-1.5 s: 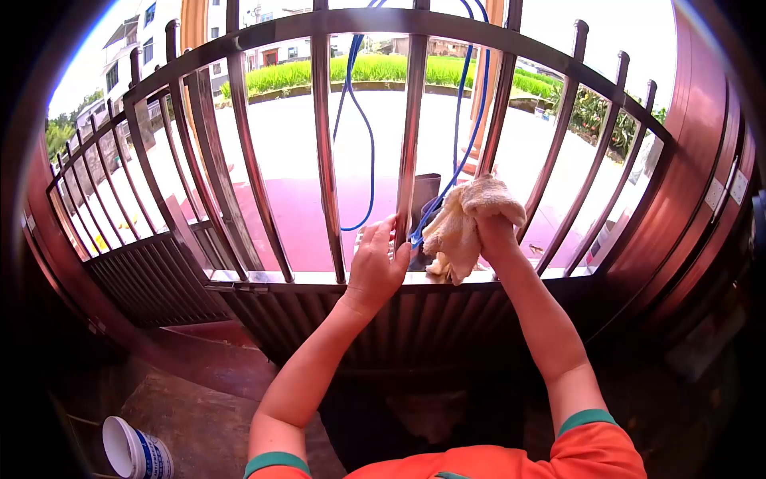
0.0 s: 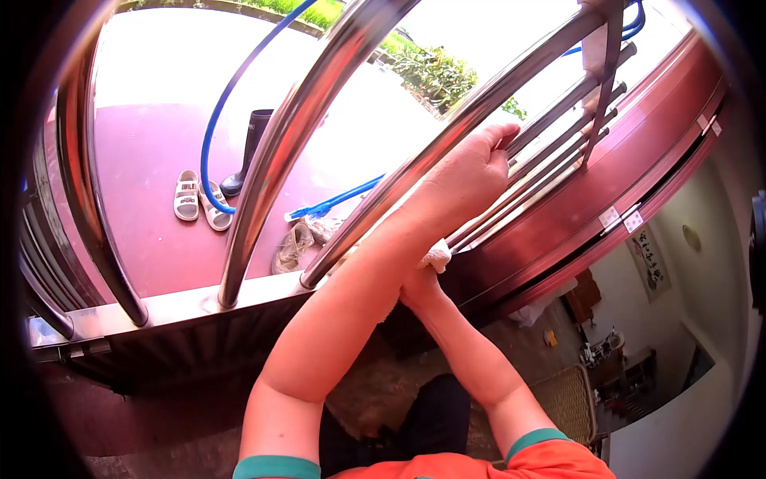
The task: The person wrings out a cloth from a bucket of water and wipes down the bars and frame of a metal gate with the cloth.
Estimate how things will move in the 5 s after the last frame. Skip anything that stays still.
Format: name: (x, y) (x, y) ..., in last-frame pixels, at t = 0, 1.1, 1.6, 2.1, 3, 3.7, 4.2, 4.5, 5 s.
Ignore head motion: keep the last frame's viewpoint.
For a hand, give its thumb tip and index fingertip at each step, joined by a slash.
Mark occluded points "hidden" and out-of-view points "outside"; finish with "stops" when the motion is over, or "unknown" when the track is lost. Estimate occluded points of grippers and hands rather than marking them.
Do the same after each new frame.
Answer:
beige cleaning cloth: (436, 255) (419, 257) (536, 133) (561, 119) (324, 339) (283, 446) (258, 245) outside (231, 243)
left hand: (510, 154)/(516, 133) (510, 156)/(516, 138) (381, 215)/(369, 186) (337, 232)/(336, 248) (315, 376)/(325, 332) (299, 475)/(248, 393) (286, 246)/(254, 210) unknown
right hand: (388, 247)/(387, 231) (387, 237)/(384, 226) (558, 99)/(547, 87) (613, 71)/(597, 48) (329, 330)/(328, 296) (468, 170)/(440, 159) (454, 173)/(444, 189) (452, 172)/(446, 191) (449, 169)/(437, 185)

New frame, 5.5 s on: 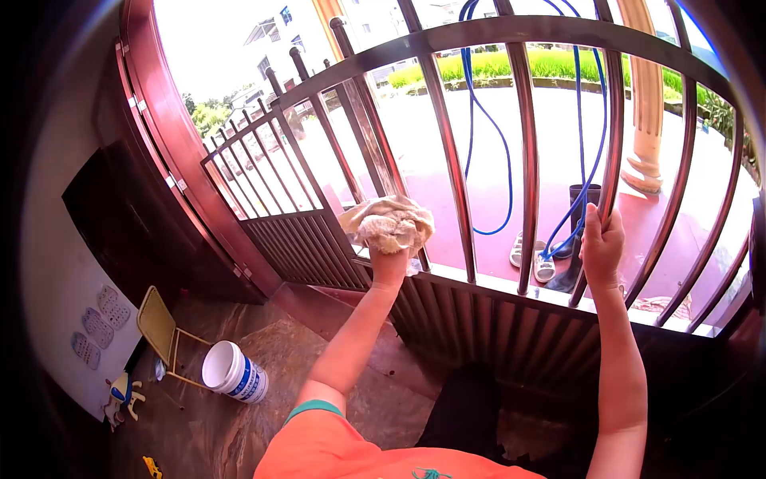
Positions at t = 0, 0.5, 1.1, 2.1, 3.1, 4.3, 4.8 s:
beige cleaning cloth: (389, 224) (397, 134) (398, 270) (377, 267) (411, 277) hidden hidden
left hand: (408, 232)/(387, 218) (384, 107)/(378, 102) (408, 270)/(391, 253) (372, 277)/(375, 255) (420, 286)/(407, 250) unknown

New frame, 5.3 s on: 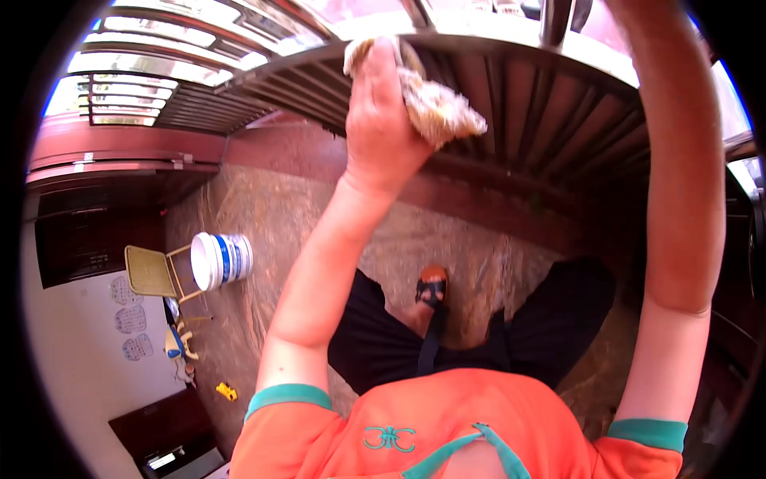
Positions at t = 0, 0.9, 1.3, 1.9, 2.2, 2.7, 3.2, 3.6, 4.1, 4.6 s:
beige cleaning cloth: (421, 96) (492, 101) (527, 70) (562, 103) (621, 260) (649, 51) (671, 93) (696, 137) (739, 160) hidden
left hand: (461, 116)/(379, 40) (525, 121)/(499, 41) (520, 67)/outside (613, 137)/(551, 20) (611, 232)/(621, 125) (526, 57)/(512, 28) (528, 64)/(511, 25) (529, 69)/(512, 24) (529, 73)/(517, 28) (536, 75)/(520, 23)

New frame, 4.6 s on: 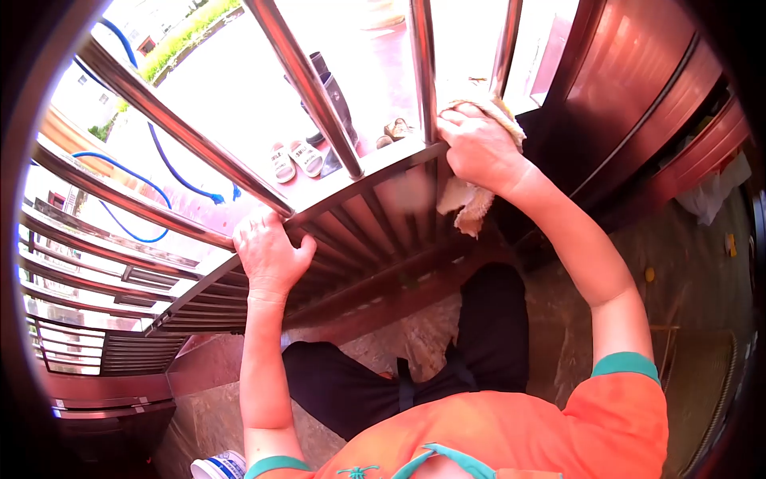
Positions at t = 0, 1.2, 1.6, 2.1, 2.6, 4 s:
beige cleaning cloth: (481, 126) (548, 129) (521, 151) (528, 168) (563, 136) (545, 215)
right hand: (455, 142)/(443, 128) (532, 140)/(540, 116) (502, 149)/(529, 130) (498, 152)/(516, 138) (559, 141)/(577, 121) (554, 216)/(548, 202)

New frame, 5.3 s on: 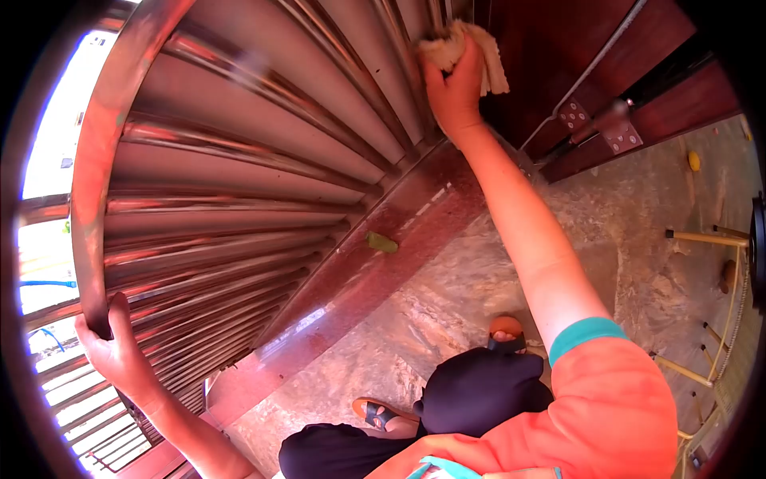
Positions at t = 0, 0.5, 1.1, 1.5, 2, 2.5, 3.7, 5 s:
beige cleaning cloth: (461, 54) (455, 140) (393, 67) (441, 147) (364, 117) (404, 115) (306, 111) (319, 173)
right hand: (423, 59)/(456, 30) (445, 124)/(454, 111) (359, 14)/outside (420, 131)/(435, 108) (338, 102)/(366, 30) (368, 119)/(393, 81) (279, 120)/(299, 62) (304, 176)/(300, 144)

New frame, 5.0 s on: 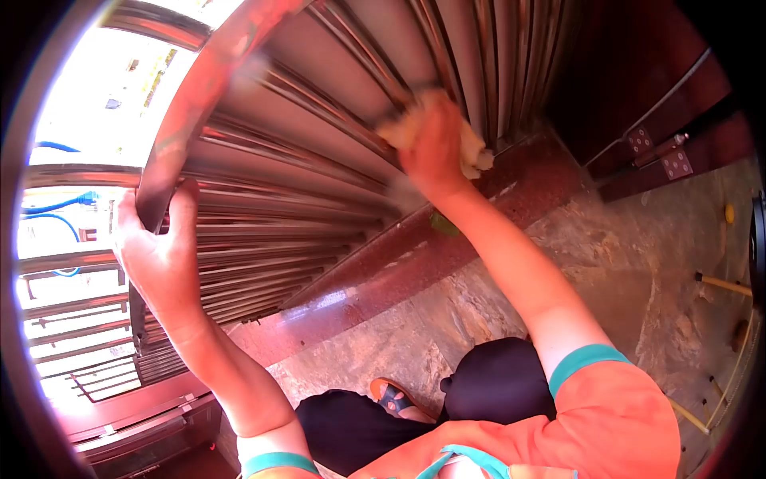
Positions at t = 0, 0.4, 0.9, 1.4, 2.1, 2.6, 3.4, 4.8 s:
beige cleaning cloth: (431, 132) (463, 172) (327, 116) (432, 180) (386, 188) (299, 160) (404, 216) (385, 233)
left hand: (180, 179)/(159, 185) (182, 177)/(149, 183) (180, 182)/(148, 182) (180, 175)/(158, 182) (180, 188)/(139, 188) (147, 190)/(144, 180) (156, 189)/(141, 182) (136, 207)/(144, 180)
right hand: (412, 132)/(423, 100) (446, 180)/(456, 161) (298, 168)/(319, 82) (408, 179)/(416, 154) (384, 196)/(380, 172) (295, 169)/(289, 142) (390, 211)/(389, 197) (383, 228)/(387, 221)

